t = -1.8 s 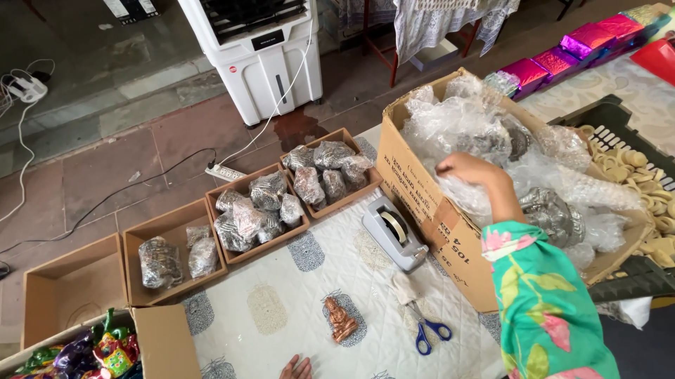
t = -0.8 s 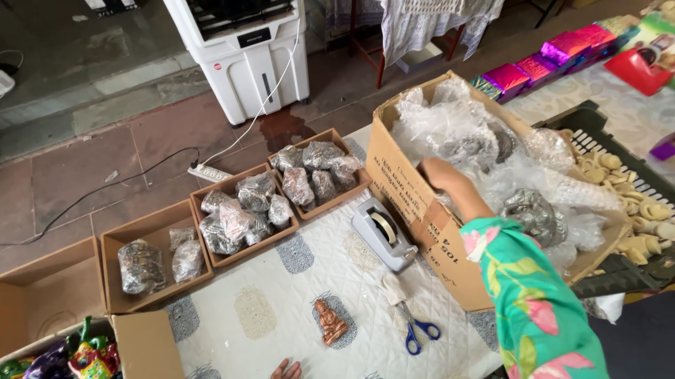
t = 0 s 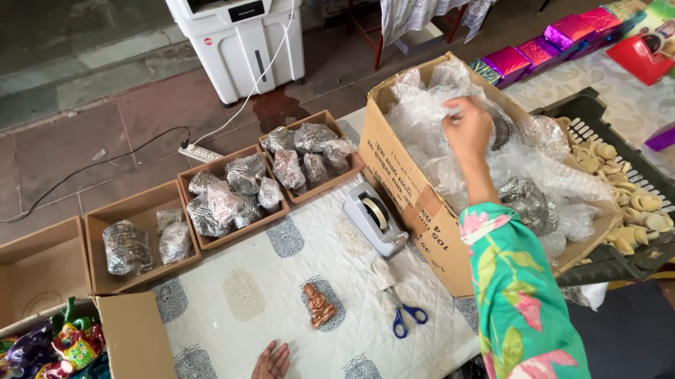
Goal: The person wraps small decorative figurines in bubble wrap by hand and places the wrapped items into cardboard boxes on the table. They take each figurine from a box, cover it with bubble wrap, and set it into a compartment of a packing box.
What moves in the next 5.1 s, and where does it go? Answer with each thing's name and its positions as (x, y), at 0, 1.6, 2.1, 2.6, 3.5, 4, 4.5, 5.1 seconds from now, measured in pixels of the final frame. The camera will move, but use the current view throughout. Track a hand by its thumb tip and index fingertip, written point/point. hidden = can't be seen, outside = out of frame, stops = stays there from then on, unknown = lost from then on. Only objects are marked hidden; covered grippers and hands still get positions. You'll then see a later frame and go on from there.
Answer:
small clear plastic sheet: hidden hidden (508, 174) (454, 190) (353, 225) (325, 308) (339, 293) hidden
crumpled white plastic wrap: hidden hidden hidden hidden hidden hidden (526, 120) (342, 234)
left hand: (266, 348)/(275, 341) (280, 341)/(292, 334) (309, 317)/(314, 307) (439, 247)/(446, 221) (324, 229)/(317, 219) (305, 282)/(304, 266) (307, 275)/(305, 267) (352, 268)/(355, 261)
right hand: (450, 114)/(447, 107) (450, 174)/(440, 163) (528, 172)/(533, 159) (458, 207)/(450, 191) (485, 189)/(495, 157) (451, 193)/(434, 181) (550, 146)/(533, 125) (375, 300)/(369, 261)

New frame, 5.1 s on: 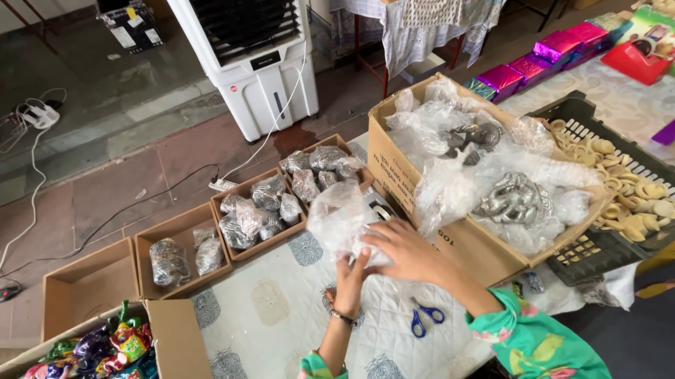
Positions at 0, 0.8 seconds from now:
crumpled white plastic wrap: (343, 219) (375, 291)
left hand: (354, 250)/(358, 247) (353, 264)/(339, 252)
right hand: (374, 272)/(367, 239) (387, 256)/(375, 237)

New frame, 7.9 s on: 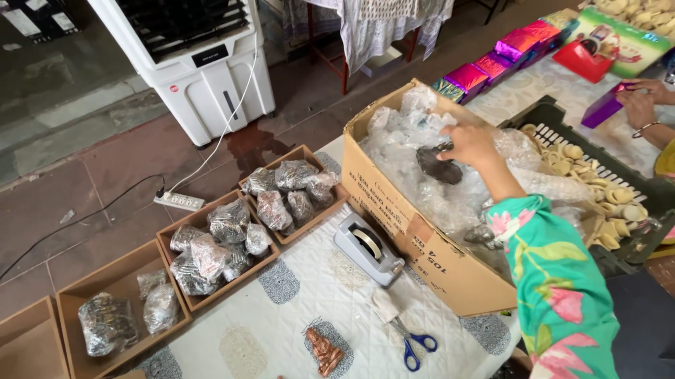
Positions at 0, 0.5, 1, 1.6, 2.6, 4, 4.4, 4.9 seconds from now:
dark metal figurine: (443, 161) (403, 142) stops
large bubble wrap sheet: (551, 187) (551, 187) (551, 187) (537, 134) (536, 123) (494, 141) (486, 151) (532, 110)
right hand: (439, 154)/(439, 133) (412, 131)/(407, 125) (494, 144)/(491, 136) (497, 148)/(498, 134) (564, 129)/(564, 134) (560, 127)/(563, 114) (526, 137)/(530, 123) (526, 130)/(542, 117)

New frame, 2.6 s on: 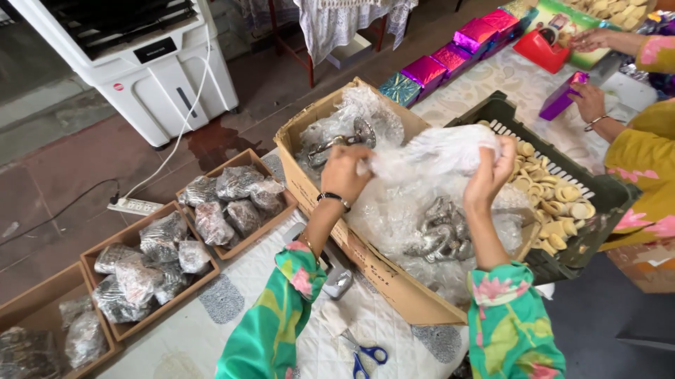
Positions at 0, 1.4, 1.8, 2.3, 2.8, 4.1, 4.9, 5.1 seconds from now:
large bubble wrap sheet: (435, 154) (397, 171) (396, 179) (451, 130) (367, 173) (414, 232) stops
small crumpled plastic scrap: hidden hidden hidden hidden hidden hidden outside (339, 358)
left hand: (374, 176)/(375, 159) (329, 137)/(337, 138) (343, 148)/(350, 145) (394, 178)/(405, 164) (340, 133)/(342, 130) outside/(223, 370) outside outside
right hand: (487, 147)/(488, 152) (484, 145)/(488, 131) (456, 154)/(458, 139) (458, 145)/(472, 132) (417, 184)/(412, 169) (378, 227)/(374, 224) outside (347, 345)/(337, 319)

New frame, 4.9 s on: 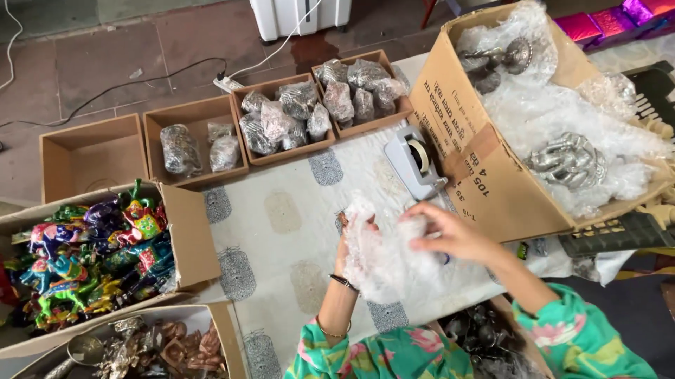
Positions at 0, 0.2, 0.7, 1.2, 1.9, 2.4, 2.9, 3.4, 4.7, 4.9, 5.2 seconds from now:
clear plastic bag: (374, 253) (358, 245) (344, 254) (335, 258) (353, 238) (354, 274) (347, 292) (362, 280) (344, 291) (352, 286) (386, 265)
small crumpled plastic scrap: (413, 237) (482, 203) (499, 161) hidden hidden hidden hidden hidden hidden hidden hidden
left hand: (357, 217)/(371, 217) (347, 215)/(357, 211) (332, 211)/(343, 219) (314, 236)/(320, 233) (336, 249)/(320, 230) (321, 247)/(321, 241) (347, 254)/(334, 254) (344, 256)/(332, 238) (334, 252)/(330, 248) (339, 262)/(332, 249) (319, 268)/(320, 259)
right hand: (415, 248)/(405, 216) (496, 193)/(492, 171) (493, 156)/(488, 144) (487, 157)/(488, 156) (375, 244)/(369, 226) (373, 260)/(376, 230) (364, 262)/(366, 252) (367, 242)/(362, 234) (350, 273)/(351, 237) (350, 252)/(348, 247) (413, 217)/(413, 209)

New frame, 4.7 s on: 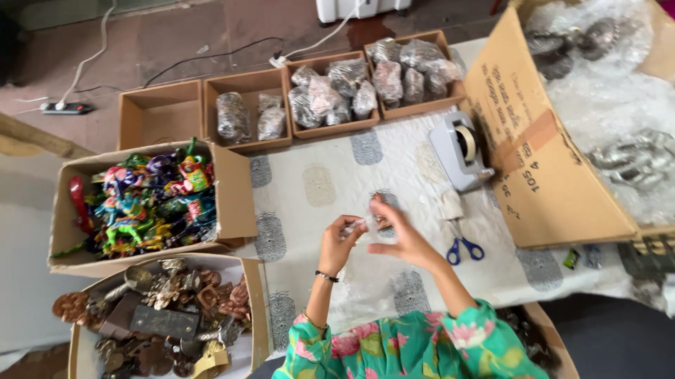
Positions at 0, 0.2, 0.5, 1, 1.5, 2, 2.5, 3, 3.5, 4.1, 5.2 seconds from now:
clear plastic bag: (364, 263) (372, 259) (410, 244) (393, 255) (378, 252) (388, 250) (383, 264) (375, 267) (379, 257) (384, 265) (383, 268)
left hand: (359, 223)/(356, 220) (361, 232)/(356, 219) (343, 238)/(345, 229) (356, 239)/(357, 232) (368, 227)/(362, 210) (368, 230)/(359, 217) (346, 229)/(340, 226) (358, 226)/(357, 221) (355, 229)/(361, 223) (360, 223)/(361, 226) (366, 227)/(363, 227)
right hand: (370, 245)/(376, 210) (374, 226)/(374, 221) (444, 199)/(446, 190) (423, 213)/(425, 205) (390, 231)/(379, 212) (411, 226)/(399, 207) (439, 245)/(427, 230) (378, 242)/(396, 204) (399, 216)/(393, 210) (381, 236)/(384, 210) (373, 240)/(377, 223)

